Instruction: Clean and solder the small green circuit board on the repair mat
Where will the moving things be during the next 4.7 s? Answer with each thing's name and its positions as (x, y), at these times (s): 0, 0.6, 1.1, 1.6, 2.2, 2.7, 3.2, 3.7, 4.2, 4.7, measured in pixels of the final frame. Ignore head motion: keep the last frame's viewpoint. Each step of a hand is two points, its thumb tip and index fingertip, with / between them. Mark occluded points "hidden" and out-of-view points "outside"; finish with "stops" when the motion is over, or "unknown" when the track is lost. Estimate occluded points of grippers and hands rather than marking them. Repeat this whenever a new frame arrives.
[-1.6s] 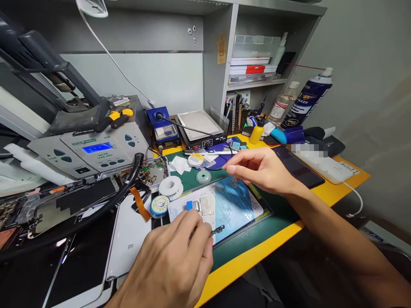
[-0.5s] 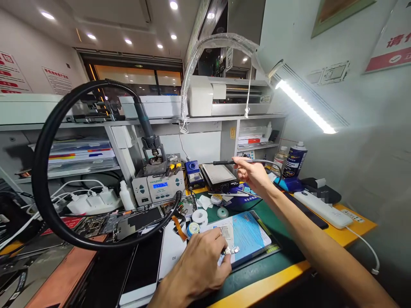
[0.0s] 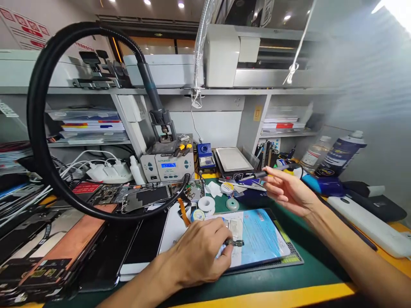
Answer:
grey soldering iron: (267, 174) (260, 191) (265, 193) (269, 191) (265, 195) (263, 194) (261, 201) (262, 205) stops
left hand: (236, 251)/(229, 242) (227, 245)/(233, 241) (148, 180)/(143, 174) (154, 178)/(150, 171) (228, 245)/(230, 237) (228, 240)/(232, 242) (225, 246)/(231, 241) (223, 245)/(230, 244) (223, 242)/(230, 238) (224, 246)/(230, 243)
right hand: (263, 168)/(264, 175) (255, 193)/(261, 199) (256, 190)/(266, 199) (255, 183)/(265, 198) (253, 203)/(258, 207) (255, 204)/(262, 214) (258, 211)/(261, 217) (261, 220)/(262, 221) stops

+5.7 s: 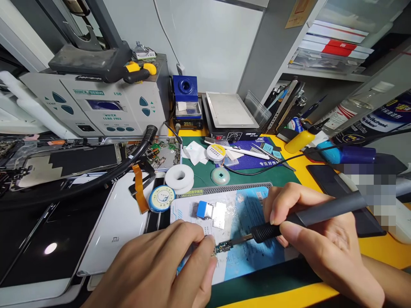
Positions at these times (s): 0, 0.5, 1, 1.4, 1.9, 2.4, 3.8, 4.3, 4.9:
grey soldering iron: (307, 217) (307, 220) (314, 214) (313, 214) (316, 225) (318, 225) (318, 224) (322, 222) (317, 230)
left hand: (198, 253)/(209, 251) (200, 253)/(210, 253) (200, 254)/(211, 251) (201, 255)/(210, 252) (203, 257)/(211, 249) (203, 260)/(211, 254) (204, 255)/(211, 251) unknown
right hand: (274, 219)/(277, 228) (275, 225)/(274, 230) (280, 218)/(283, 226) (282, 221)/(286, 227) (283, 231)/(286, 240) (282, 229)/(286, 237) (286, 228)/(288, 237) (285, 228)/(291, 232) (282, 233)/(285, 243)

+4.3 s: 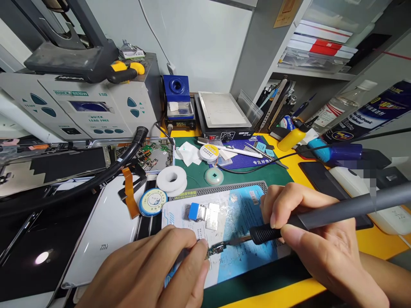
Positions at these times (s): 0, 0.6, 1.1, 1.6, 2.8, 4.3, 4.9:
grey soldering iron: (310, 220) (305, 229) (306, 224) (306, 225) (308, 225) (319, 241) (322, 258)
right hand: (275, 227)/(281, 231) (272, 232)/(274, 242) (275, 227)/(278, 237) (276, 226)/(279, 237) (276, 230)/(280, 240) (284, 235)/(291, 251) (282, 248)/(284, 265)

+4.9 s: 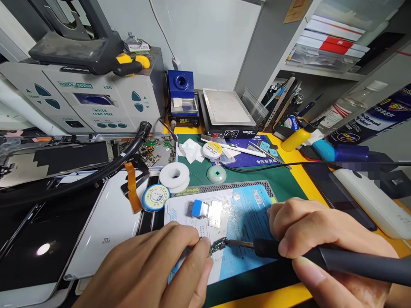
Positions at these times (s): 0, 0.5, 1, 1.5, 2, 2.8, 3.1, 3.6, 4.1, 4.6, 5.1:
grey soldering iron: (331, 259) (288, 176) (304, 198) (295, 203) (295, 203) (294, 201) (295, 199) (293, 197) (291, 201) (295, 195) (294, 197)
right hand: (288, 248)/(291, 265) (274, 179)/(268, 188) (265, 198)/(280, 217) (257, 201)/(271, 222) (260, 203)/(271, 223) (255, 206)/(272, 221) (256, 202)/(274, 218) (254, 205)/(269, 217) (253, 204)/(266, 219) (255, 202)/(271, 214) (251, 210)/(270, 216)

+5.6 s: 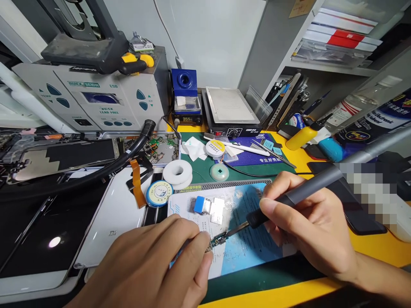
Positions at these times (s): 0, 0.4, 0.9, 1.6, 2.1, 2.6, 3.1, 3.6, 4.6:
grey soldering iron: (298, 195) (294, 198) (294, 199) (295, 201) (298, 196) (298, 198) (302, 194) (303, 192) (305, 210)
right hand: (254, 212)/(274, 217) (250, 214)/(268, 215) (251, 214)/(268, 218) (253, 206)/(267, 217) (257, 199)/(270, 215) (256, 200)/(268, 216) (260, 196)/(274, 212) (258, 201)/(268, 205) (260, 224)/(268, 228)

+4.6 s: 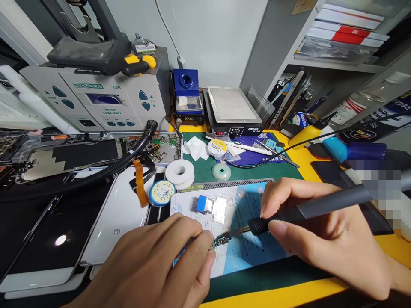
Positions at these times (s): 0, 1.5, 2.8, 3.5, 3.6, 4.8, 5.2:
grey soldering iron: (308, 210) (315, 212) (318, 209) (310, 217) (309, 217) (315, 220) (321, 214)
right hand: (262, 223)/(271, 228) (268, 218)/(278, 230) (271, 213)/(281, 227) (263, 223)/(271, 232) (263, 223)/(270, 233) (265, 223)/(273, 236) (274, 217)/(284, 233)

